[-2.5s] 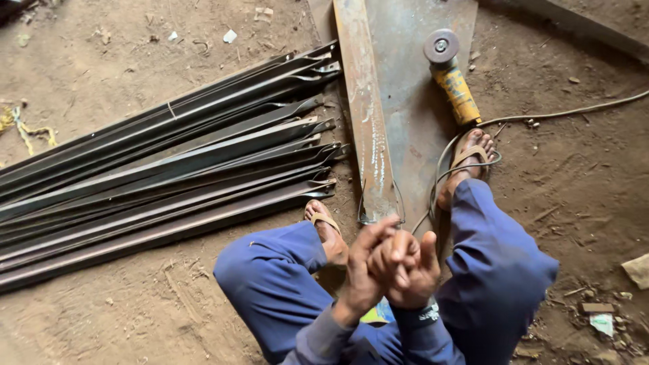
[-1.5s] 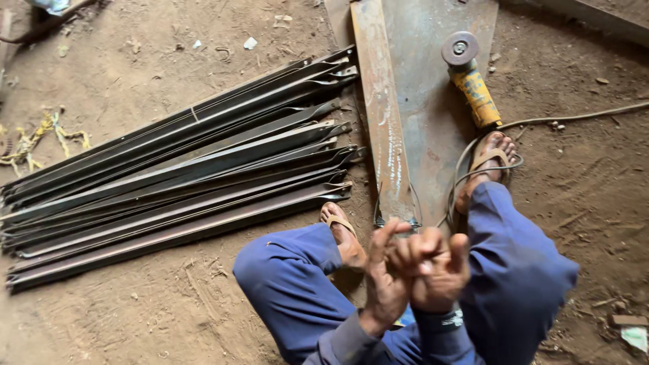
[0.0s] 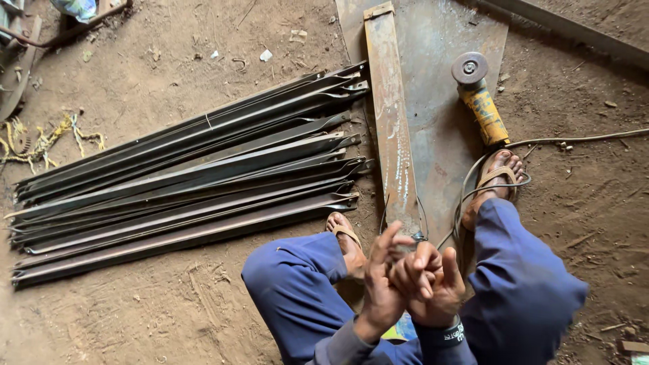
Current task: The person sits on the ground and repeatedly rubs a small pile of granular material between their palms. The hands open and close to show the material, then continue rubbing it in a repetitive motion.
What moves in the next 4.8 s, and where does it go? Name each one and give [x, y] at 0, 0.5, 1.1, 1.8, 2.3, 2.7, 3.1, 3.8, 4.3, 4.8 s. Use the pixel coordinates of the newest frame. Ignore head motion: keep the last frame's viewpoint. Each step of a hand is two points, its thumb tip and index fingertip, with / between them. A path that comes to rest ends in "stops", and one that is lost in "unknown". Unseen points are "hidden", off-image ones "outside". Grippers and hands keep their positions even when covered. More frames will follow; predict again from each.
left hand: [415, 269]/[398, 230] [418, 264]/[406, 233] [416, 273]/[414, 231] [415, 280]/[404, 232] [428, 282]/[415, 234] [423, 279]/[406, 234] [425, 283]/[405, 232] [417, 279]/[412, 247] [412, 275]/[396, 242] [427, 307]/[399, 250]
right hand: [455, 249]/[420, 267] [461, 252]/[419, 264] [461, 250]/[420, 268] [490, 272]/[424, 264] [493, 269]/[426, 269] [487, 269]/[424, 267] [480, 260]/[429, 273] [497, 267]/[432, 250] [486, 262]/[420, 225] [488, 271]/[419, 231]

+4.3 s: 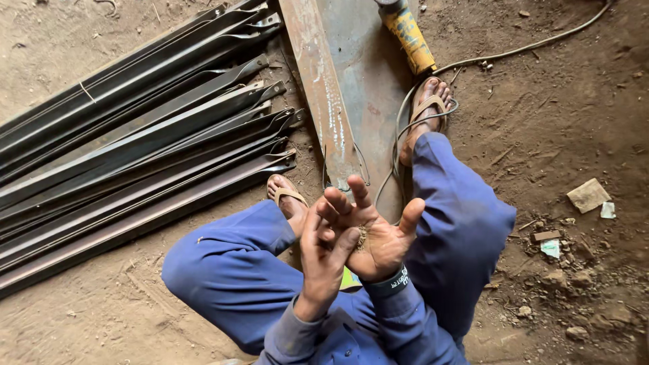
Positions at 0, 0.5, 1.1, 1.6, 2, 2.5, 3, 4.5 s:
left hand: [356, 232]/[336, 200] [375, 260]/[340, 208] [358, 247]/[354, 236] [356, 252]/[352, 244] [352, 257]/[347, 249] [352, 259]/[347, 254] [355, 262]/[351, 255] [348, 251]/[348, 242]
right hand: [425, 205]/[354, 181] [428, 213]/[354, 188] [423, 213]/[346, 184] [422, 214]/[348, 185] [424, 211]/[352, 183] [427, 211]/[354, 183] [428, 212]/[357, 184] [431, 217]/[352, 189]

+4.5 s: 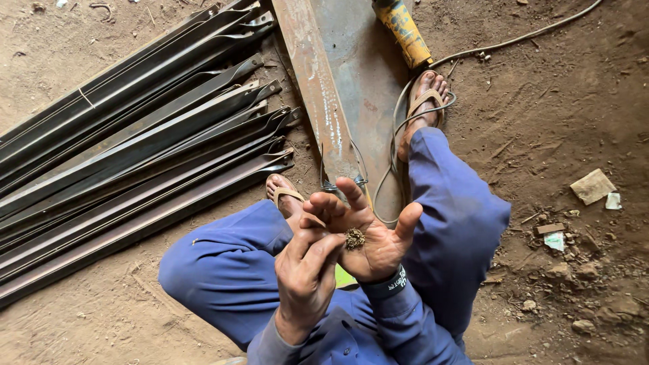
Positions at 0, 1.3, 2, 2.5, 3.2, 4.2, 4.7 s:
left hand: [340, 245]/[339, 236] [355, 246]/[351, 233] [355, 244]/[351, 240] [350, 255]/[344, 248] [353, 250]/[345, 245] [338, 253]/[327, 251] [331, 251]/[308, 234]

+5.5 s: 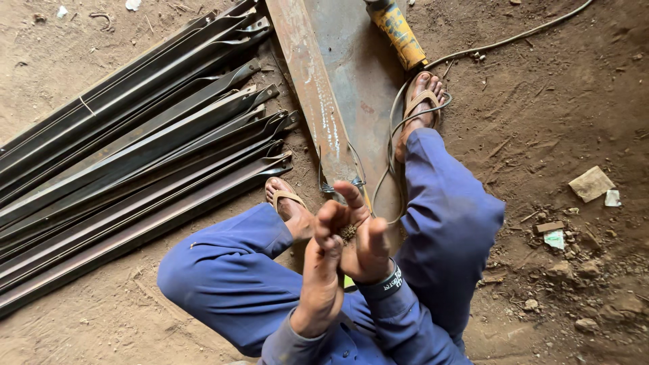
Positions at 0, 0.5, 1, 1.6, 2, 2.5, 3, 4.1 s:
left hand: [336, 248]/[341, 226] [335, 219]/[338, 217] [353, 233]/[322, 191] [364, 229]/[350, 187] [361, 224]/[353, 188] [359, 230]/[328, 190] [348, 230]/[319, 203] [348, 230]/[312, 201]
right hand: [388, 223]/[338, 187] [372, 207]/[327, 229] [389, 191]/[360, 220] [392, 196]/[358, 233] [393, 198]/[354, 234] [393, 196]/[353, 223] [393, 199]/[353, 222] [376, 199]/[342, 224]

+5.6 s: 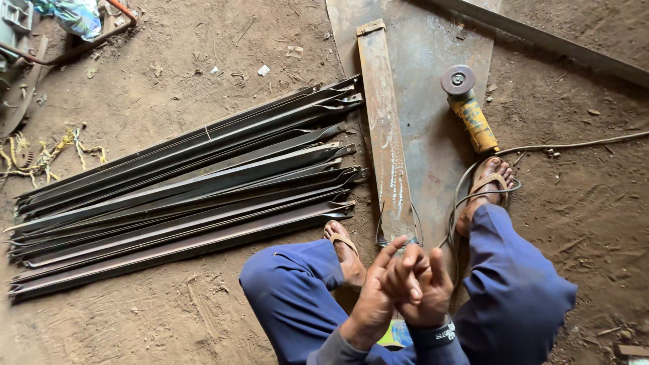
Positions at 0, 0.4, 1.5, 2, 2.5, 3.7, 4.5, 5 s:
left hand: [415, 286]/[406, 238] [407, 277]/[403, 241] [404, 281]/[397, 244] [400, 272]/[404, 245] [392, 269]/[383, 236] [321, 253]/[381, 241] [318, 260]/[371, 240] [318, 259]/[370, 240]
right hand: [443, 249]/[411, 264] [452, 255]/[412, 264] [449, 255]/[410, 265] [448, 256]/[404, 264] [451, 256]/[396, 263] [428, 317]/[376, 243] [538, 277]/[554, 257] outside/[607, 230]

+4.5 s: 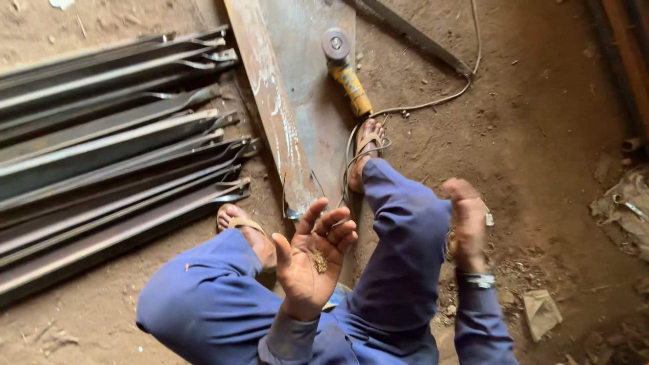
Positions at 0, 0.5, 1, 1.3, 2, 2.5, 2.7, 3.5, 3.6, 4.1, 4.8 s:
small pile of brown granular flakes: [319, 263] [325, 262] [343, 261] [354, 260] [378, 258] [344, 248] hidden hidden hidden hidden [375, 235]
left hand: [273, 238]/[323, 202] [273, 237]/[322, 201] [319, 258]/[285, 200] [322, 254]/[312, 193] [184, 327]/[158, 295] [302, 318]/[239, 267] [410, 275]/[366, 214] [430, 268]/[388, 198] [424, 259]/[386, 196] [438, 265]/[397, 192] [384, 237]/[376, 203]
right hand: [459, 196]/[460, 179] [581, 211]/[503, 144] [341, 264]/[316, 203] [345, 253]/[330, 196] [415, 213]/[362, 200] [382, 206]/[326, 191] [390, 227]/[329, 208] [388, 196]/[320, 190] [393, 211]/[327, 194] [407, 192]/[351, 170] [409, 192]/[357, 174]

